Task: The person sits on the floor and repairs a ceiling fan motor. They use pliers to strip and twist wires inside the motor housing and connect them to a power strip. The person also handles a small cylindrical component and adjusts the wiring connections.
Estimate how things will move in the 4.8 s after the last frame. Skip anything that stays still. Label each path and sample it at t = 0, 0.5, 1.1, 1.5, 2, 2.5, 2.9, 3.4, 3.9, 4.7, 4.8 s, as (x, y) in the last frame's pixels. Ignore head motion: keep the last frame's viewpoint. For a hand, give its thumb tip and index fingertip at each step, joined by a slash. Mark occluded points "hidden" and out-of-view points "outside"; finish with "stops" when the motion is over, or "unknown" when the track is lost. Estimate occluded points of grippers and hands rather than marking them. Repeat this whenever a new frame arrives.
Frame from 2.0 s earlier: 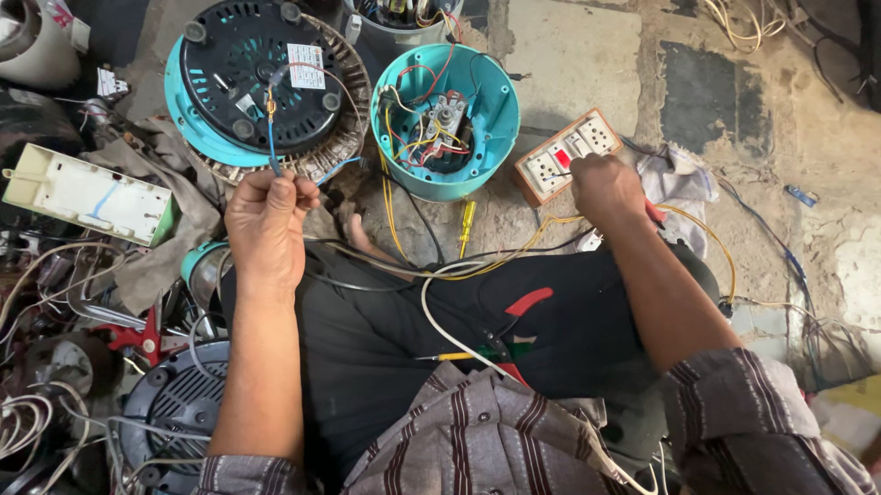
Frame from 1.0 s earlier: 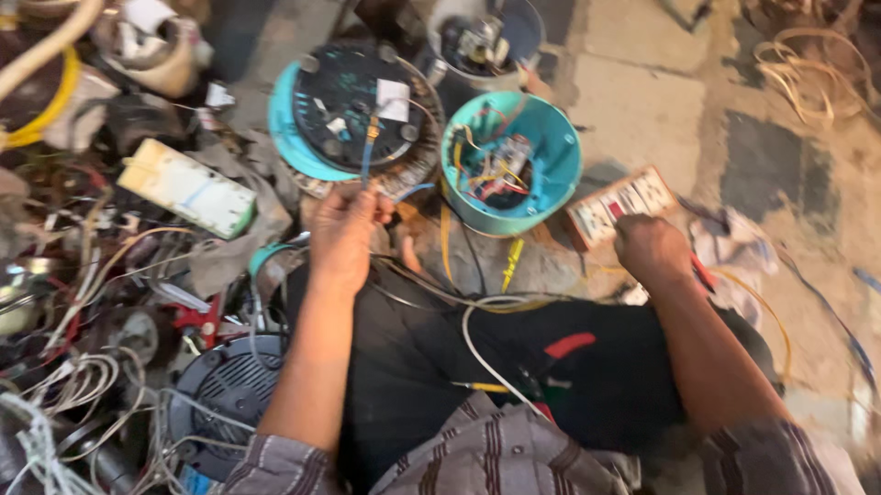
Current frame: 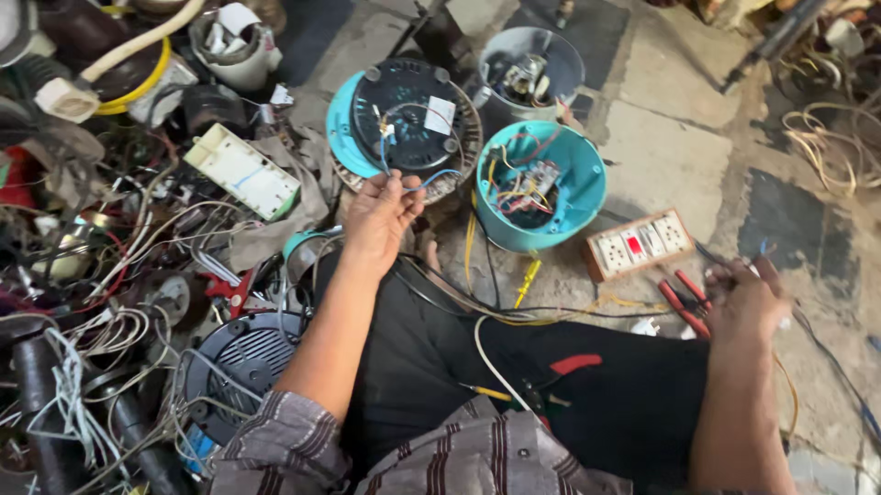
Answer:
black power cord with blue and brown leads: (509, 313) (562, 259) (510, 346) (563, 289) (507, 295) (510, 300) (500, 302) (519, 296) (511, 294) (501, 290) (502, 289)
left hand: (392, 183)/(396, 177) (261, 12)/(271, 13) (431, 91)/(427, 92) (357, 81)/(349, 82) (408, 145)/(405, 142) (421, 144)/(420, 138) (414, 139)/(413, 132) (412, 132)/(416, 126) (404, 139)/(408, 119) (417, 139)/(416, 131) (422, 136)/(422, 133)
right hand: (735, 266)/(759, 255) outside outside outside (665, 284)/(665, 274) (654, 293)/(658, 285) (649, 288)/(656, 283) (664, 287)/(661, 279) (662, 286)/(663, 274) (666, 293)/(662, 281) (667, 293)/(663, 282)

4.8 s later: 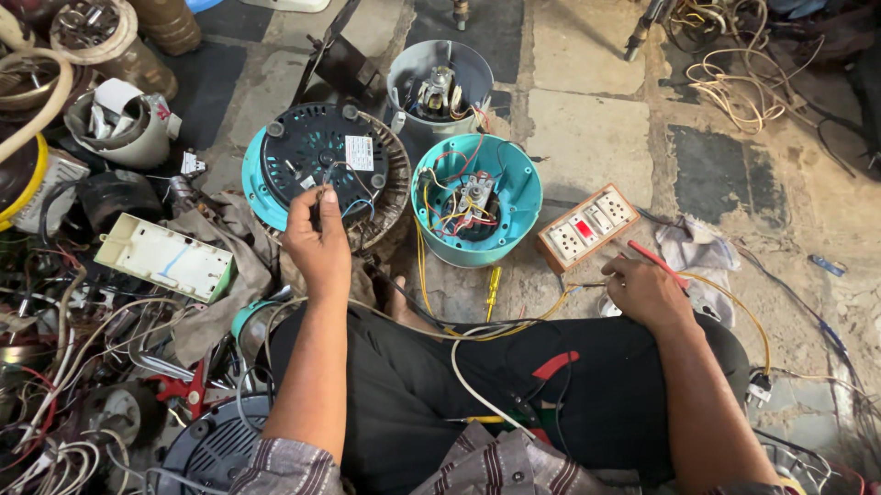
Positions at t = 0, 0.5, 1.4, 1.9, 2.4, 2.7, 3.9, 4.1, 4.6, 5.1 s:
black power cord with blue and brown leads: (454, 325) (455, 325) (514, 319) (538, 324) (569, 347) (575, 369) (569, 231) (571, 234) (562, 230) (560, 233)
left hand: (327, 194)/(326, 190) (317, 194)/(328, 192) (493, 304)/(492, 286) (498, 341)/(521, 323) (433, 260)/(428, 230) (533, 290)/(526, 262) (516, 199)/(518, 197) (408, 138)/(454, 143) (520, 214)/(531, 190) (529, 221)/(529, 212)
right hand: (613, 281)/(608, 269) (613, 282)/(608, 270) (539, 288)/(524, 279) (610, 283)/(583, 291) (705, 303)/(672, 302) (614, 287)/(580, 277) (549, 232)/(552, 225) (549, 234)/(553, 225) (541, 234)/(544, 225) (541, 230)/(546, 225)

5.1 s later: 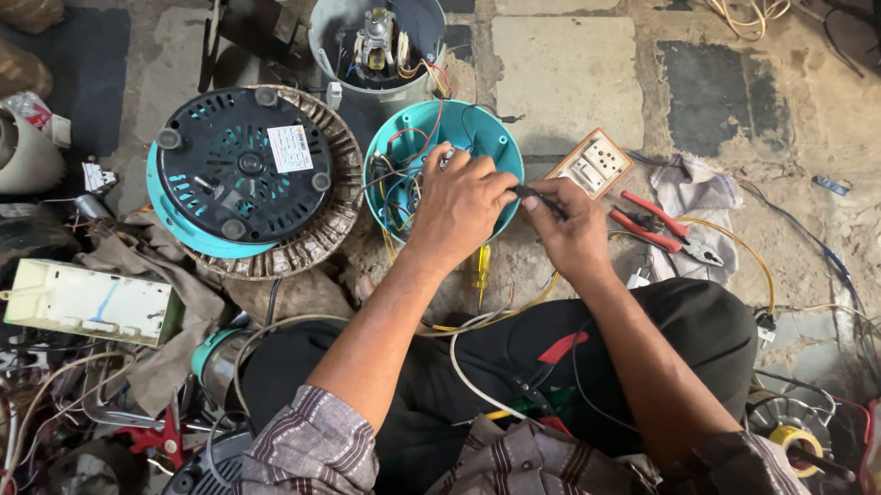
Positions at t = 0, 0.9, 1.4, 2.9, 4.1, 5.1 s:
black power cord with blue and brown leads: (551, 203) (524, 198) (554, 251) (554, 248) (515, 279) (506, 282)
left hand: (512, 196)/(511, 184) (511, 194)/(500, 193) (510, 194)/(506, 188) (502, 200)/(497, 198) (501, 196)/(492, 204) (495, 215)/(489, 212)
right hand: (528, 201)/(532, 192) (531, 196)/(534, 194) (529, 192)/(529, 215) (513, 189)/(504, 211) (518, 194)/(516, 224) (516, 199)/(507, 230)

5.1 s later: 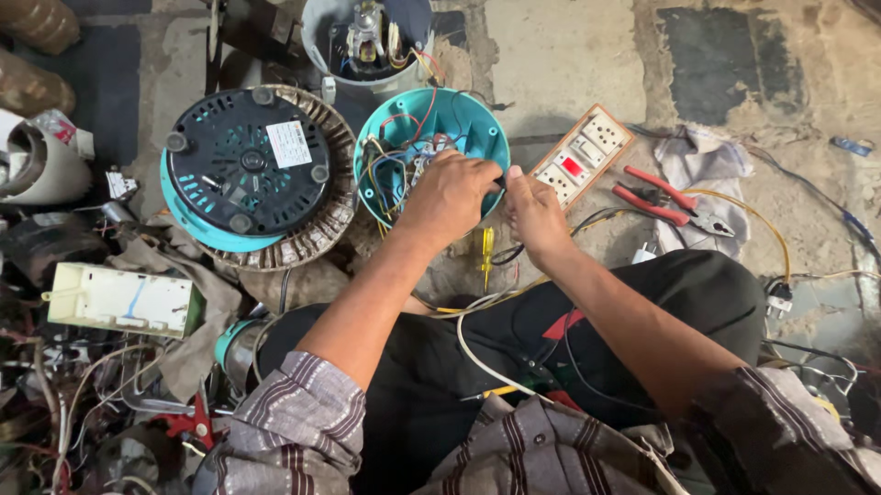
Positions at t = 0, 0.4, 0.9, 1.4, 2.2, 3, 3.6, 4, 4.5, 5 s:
black power cord with blue and brown leads: (512, 253) (517, 253) (532, 250) (527, 254) (534, 248) (563, 218) (570, 224) (569, 223) (567, 227) (566, 230)
red-handled combination pliers: (674, 208) (674, 208) (674, 208) (674, 208) (674, 208) (679, 196) (831, 134) (549, 338) (564, 173) (569, 163)
left hand: (496, 186)/(489, 184) (498, 186)/(491, 181) (501, 184)/(504, 169) (494, 182)/(490, 183) (495, 183)/(502, 167) (499, 183)/(496, 171) (502, 181)/(500, 171) (505, 185)/(501, 175) (501, 182)/(488, 178) (499, 185)/(489, 176)
right hand: (518, 171)/(512, 203) (512, 177)/(514, 192) (527, 165)/(517, 186) (517, 161)/(519, 197) (549, 193)/(552, 195) (705, 236)/(720, 211) outside (542, 353)/(520, 336) (570, 194)/(585, 183) (568, 187)/(582, 177)

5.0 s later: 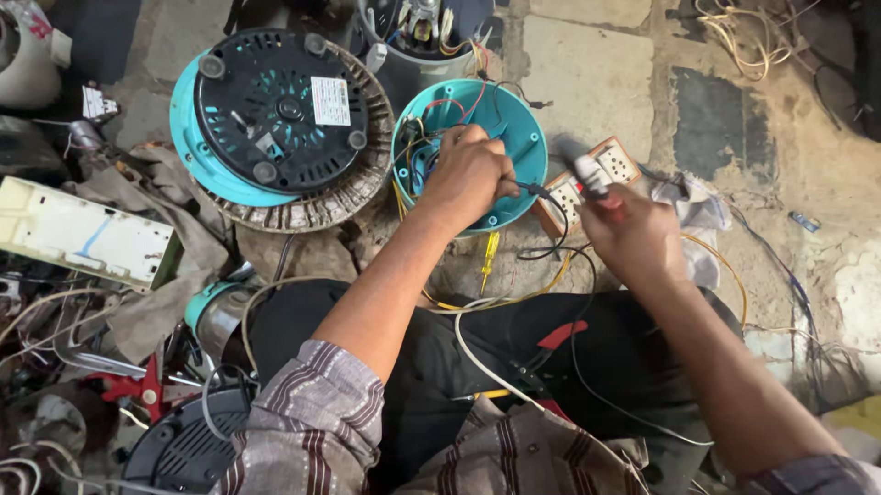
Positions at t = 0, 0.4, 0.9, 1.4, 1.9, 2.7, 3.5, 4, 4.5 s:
black power cord with blue and brown leads: (571, 249) (570, 248) (566, 246) (564, 247) (585, 247) (616, 256) (617, 249) (604, 255) (604, 255)
red-handled combination pliers: (592, 186) (590, 192) (568, 206) (588, 210) (534, 363) (547, 366) (546, 354) (542, 357) (526, 354)
left hand: (515, 194)/(507, 183) (514, 195)/(501, 181) (511, 195)/(501, 181) (515, 192)/(506, 183) (517, 189)/(522, 168) (536, 187)/(536, 177) (528, 198)/(545, 166) (491, 190)/(484, 164) (401, 101)/(400, 89)
right hand: (586, 208)/(597, 201) (577, 207)/(588, 207) (579, 219)/(588, 217) (587, 229)/(603, 223) (539, 372)/(558, 338) (543, 199)/(545, 165) (538, 363)/(538, 343) (542, 371)/(537, 339) (526, 370)/(525, 340)

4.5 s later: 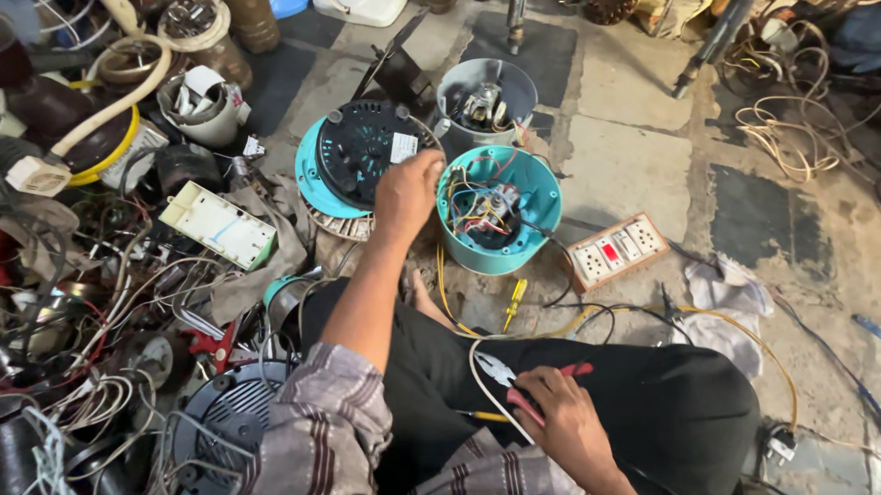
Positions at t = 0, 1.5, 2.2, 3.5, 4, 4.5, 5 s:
red-handled black wire cutter: (574, 371) (574, 371) (574, 371) (574, 371) (670, 406) (603, 471) (506, 296)
left hand: (440, 164)/(440, 156) (434, 175)/(438, 181) (430, 173)/(437, 163) (430, 173)/(430, 165) (440, 177)/(433, 174) (450, 187)/(452, 175) (424, 176)/(418, 166)
right hand: (518, 413)/(520, 382) (523, 435)/(518, 413) (557, 388)/(553, 382) (617, 378)/(623, 358) (730, 391)/(724, 345) (594, 443)/(581, 408) (503, 303)/(489, 290)

